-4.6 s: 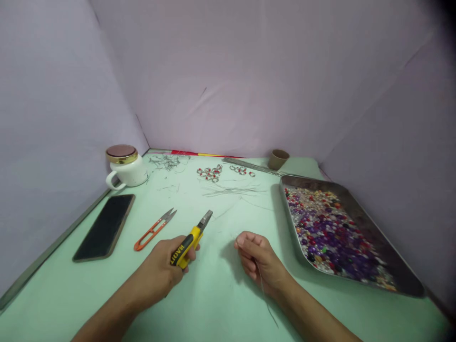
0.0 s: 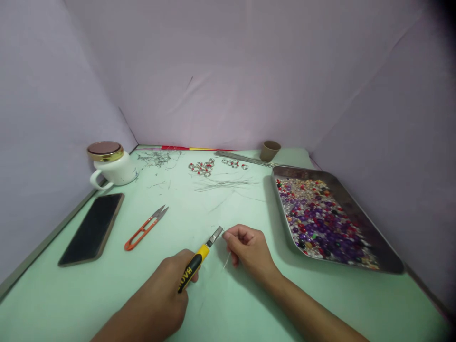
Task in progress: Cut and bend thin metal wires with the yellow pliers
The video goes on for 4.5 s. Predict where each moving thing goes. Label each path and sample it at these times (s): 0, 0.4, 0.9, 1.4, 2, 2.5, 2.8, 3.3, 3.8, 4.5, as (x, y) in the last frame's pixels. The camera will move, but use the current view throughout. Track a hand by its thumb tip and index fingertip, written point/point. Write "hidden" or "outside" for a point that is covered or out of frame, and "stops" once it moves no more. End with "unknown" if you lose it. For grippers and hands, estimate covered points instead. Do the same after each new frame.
yellow and black pliers: (200, 256) (195, 252) (197, 252) (188, 250) (207, 261) (204, 258) (197, 250) (205, 261) (204, 260) (181, 241)
thin bent metal wire: (228, 258) (219, 258) (225, 249) (248, 207) (242, 208) (246, 218) (253, 213) (255, 215) (253, 215) (258, 216)
left hand: (172, 295)/(194, 280) (170, 289)/(190, 275) (174, 289)/(193, 275) (183, 283)/(194, 264) (200, 299)/(210, 281) (182, 301)/(204, 282) (176, 287)/(192, 270) (179, 307)/(203, 283) (179, 306)/(202, 286) (168, 276)/(171, 261)
right hand: (224, 234)/(225, 242) (236, 218)/(222, 229) (227, 229)/(225, 239) (239, 217)/(238, 216) (233, 225)/(232, 224) (226, 232)/(227, 236) (231, 230)/(233, 241) (232, 229)/(233, 238) (229, 233)/(230, 243) (235, 230)/(236, 239)

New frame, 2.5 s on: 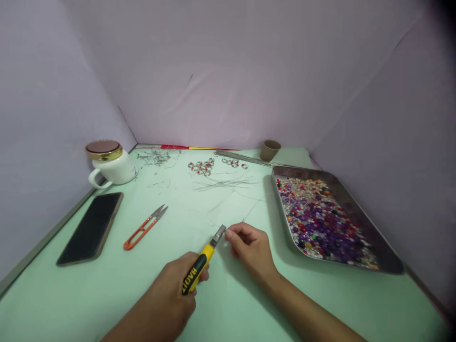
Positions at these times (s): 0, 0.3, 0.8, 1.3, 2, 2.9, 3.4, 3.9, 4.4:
yellow and black pliers: (204, 258) (196, 250) (205, 261) (203, 260) (180, 241) (193, 256) (196, 256) (179, 246) (193, 253)
thin bent metal wire: (246, 218) (253, 213) (255, 215) (253, 215) (258, 216) (241, 278) (238, 278) (251, 280) (254, 278)
left hand: (181, 302)/(203, 282) (175, 287)/(192, 270) (178, 308)/(203, 283) (178, 306)/(202, 286) (167, 276)/(170, 261) (166, 303)/(187, 280) (169, 300)/(189, 285) (160, 275)/(171, 259) (173, 299)/(185, 279)
right hand: (225, 232)/(227, 236) (231, 230)/(233, 241) (232, 229)/(233, 238) (228, 233)/(230, 243) (235, 230)/(236, 239) (235, 232)/(246, 252) (230, 234)/(229, 253) (230, 233)/(233, 249) (232, 232)/(234, 248)

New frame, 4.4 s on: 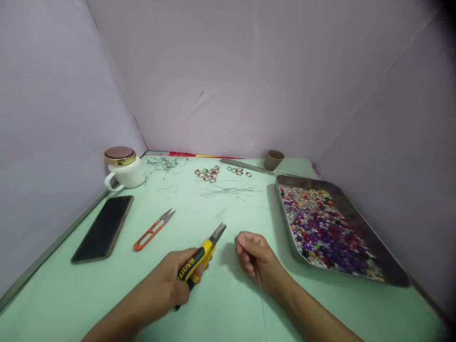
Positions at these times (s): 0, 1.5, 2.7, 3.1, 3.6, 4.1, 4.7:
yellow and black pliers: (202, 255) (189, 248) (179, 227) (173, 232) stops
thin bent metal wire: (259, 281) (264, 281) (252, 283) (243, 315) (220, 263) (221, 255) (223, 248)
left hand: (183, 297)/(195, 278) (169, 286)/(178, 264) (183, 242)/(179, 235) (206, 264)/(210, 260) (210, 258)/(210, 272) (218, 253)/(220, 260) (222, 242)/(221, 249)
right hand: (239, 236)/(240, 252) (240, 236)/(243, 253) (237, 239)/(229, 245) (224, 272)/(213, 268) (227, 258)/(221, 236) (224, 253)/(220, 233) (222, 248)/(220, 239)

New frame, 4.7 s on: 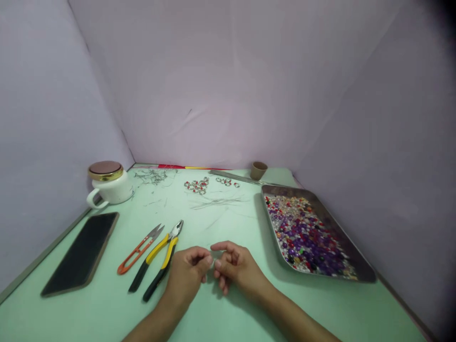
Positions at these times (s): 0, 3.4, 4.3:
long thin metal wire: hidden (221, 117) (230, 246)
right hand: (213, 263)/(212, 254) (226, 135)/(227, 138) (229, 248)/(232, 252)

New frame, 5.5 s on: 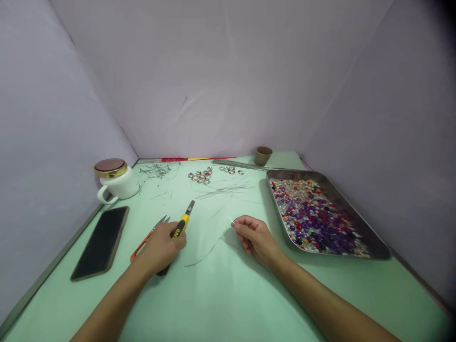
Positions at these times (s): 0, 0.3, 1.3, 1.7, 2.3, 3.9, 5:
yellow and black pliers: (181, 226) (176, 230) (173, 212) (177, 215) (180, 215) (178, 227) (163, 221)
long thin metal wire: (234, 224) (233, 226) (237, 224) hidden hidden (274, 277) (191, 179)
left hand: (182, 242)/(183, 244) (174, 247)/(173, 248) (176, 228)/(178, 217) (177, 227)/(181, 215) (177, 225)/(180, 214) (181, 229)/(181, 222) (178, 231)/(177, 222)
right hand: (234, 225)/(236, 228) (233, 225)/(235, 229) (239, 222)/(239, 223) (323, 179)/(312, 184) unknown

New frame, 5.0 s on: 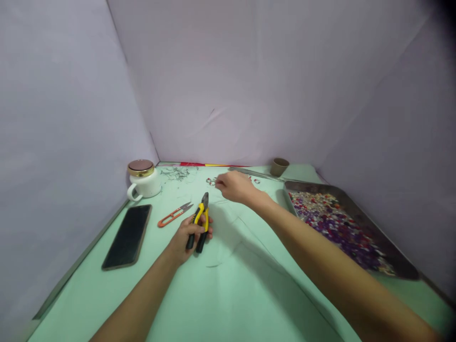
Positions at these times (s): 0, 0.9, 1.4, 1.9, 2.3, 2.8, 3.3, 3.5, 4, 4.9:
yellow and black pliers: (200, 219) (202, 218) (211, 226) (211, 226) (211, 227) (223, 237) (229, 244) (228, 243) (230, 250) (233, 249)
long thin metal wire: (216, 182) (257, 228) (253, 235) (254, 232) (253, 228) (260, 231) (254, 234) (254, 234) (250, 229) (252, 229)
left hand: (204, 231)/(204, 222) (206, 229)/(206, 221) (213, 245)/(215, 242) (215, 243)/(215, 243) (214, 241)/(216, 241) (214, 262)/(229, 251) (214, 271)/(231, 260) (211, 271)/(228, 261) (211, 275)/(231, 267) (218, 271)/(231, 264)
right hand: (222, 187)/(223, 192) (263, 233)/(261, 236) (257, 237)/(258, 241) (252, 236)/(258, 240) (252, 228)/(252, 229) (257, 224)/(257, 228) (252, 231)/(254, 234) stops

